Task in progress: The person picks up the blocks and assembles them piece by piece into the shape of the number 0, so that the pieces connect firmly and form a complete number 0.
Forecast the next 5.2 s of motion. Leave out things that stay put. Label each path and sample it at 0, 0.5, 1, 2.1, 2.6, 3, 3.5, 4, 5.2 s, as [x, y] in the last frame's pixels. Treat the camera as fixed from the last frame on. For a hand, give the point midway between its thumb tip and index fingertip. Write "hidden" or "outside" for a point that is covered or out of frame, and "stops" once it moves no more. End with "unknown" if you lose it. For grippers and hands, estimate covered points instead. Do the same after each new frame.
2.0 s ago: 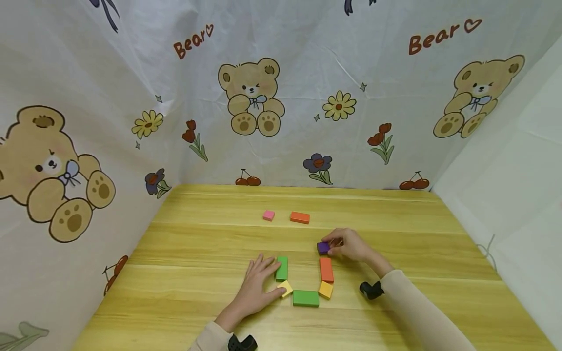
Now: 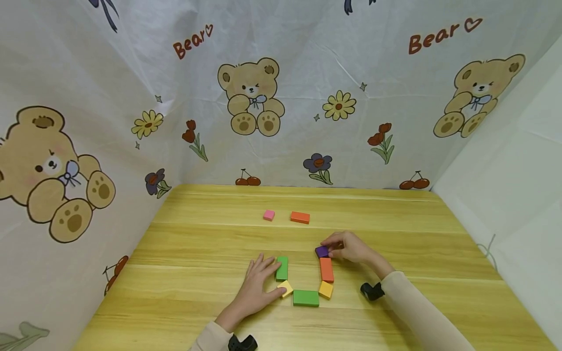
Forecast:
right hand: [329, 250] [333, 242] [336, 251] [327, 269] stops

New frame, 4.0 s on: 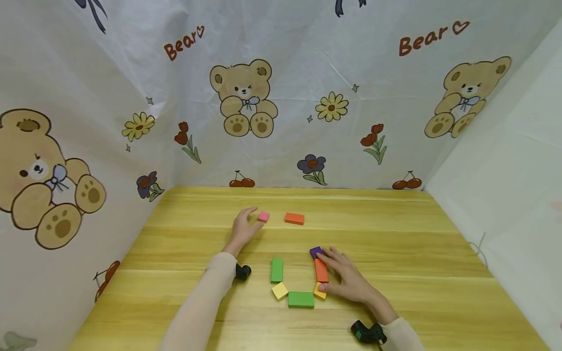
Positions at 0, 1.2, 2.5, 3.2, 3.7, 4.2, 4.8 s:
small pink square block: [263, 216] [264, 220] [277, 240] [280, 251] stops
left hand: [263, 216] [265, 219] [279, 241] [282, 250] [282, 252] [281, 252] [278, 246]

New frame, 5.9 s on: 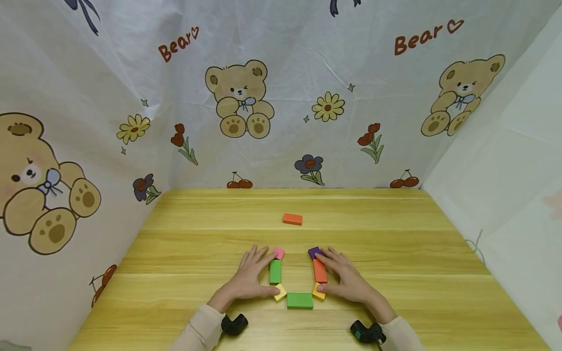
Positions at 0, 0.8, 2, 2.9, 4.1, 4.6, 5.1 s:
orange rectangular block: [292, 219] [292, 219] [292, 219] [292, 220] [298, 228] [297, 239] [297, 244]
right hand: [320, 272] [321, 268] [307, 217] [302, 220] [308, 230] [309, 241] [308, 245]

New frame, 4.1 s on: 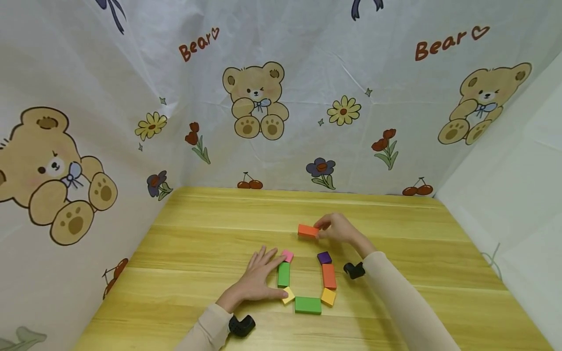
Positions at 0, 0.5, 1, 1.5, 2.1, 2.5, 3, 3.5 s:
orange rectangular block: [308, 231] [308, 243] [307, 247] stops
right hand: [319, 234] [319, 245] [318, 249] [317, 251] [316, 252] [316, 250] [330, 248] [332, 255]

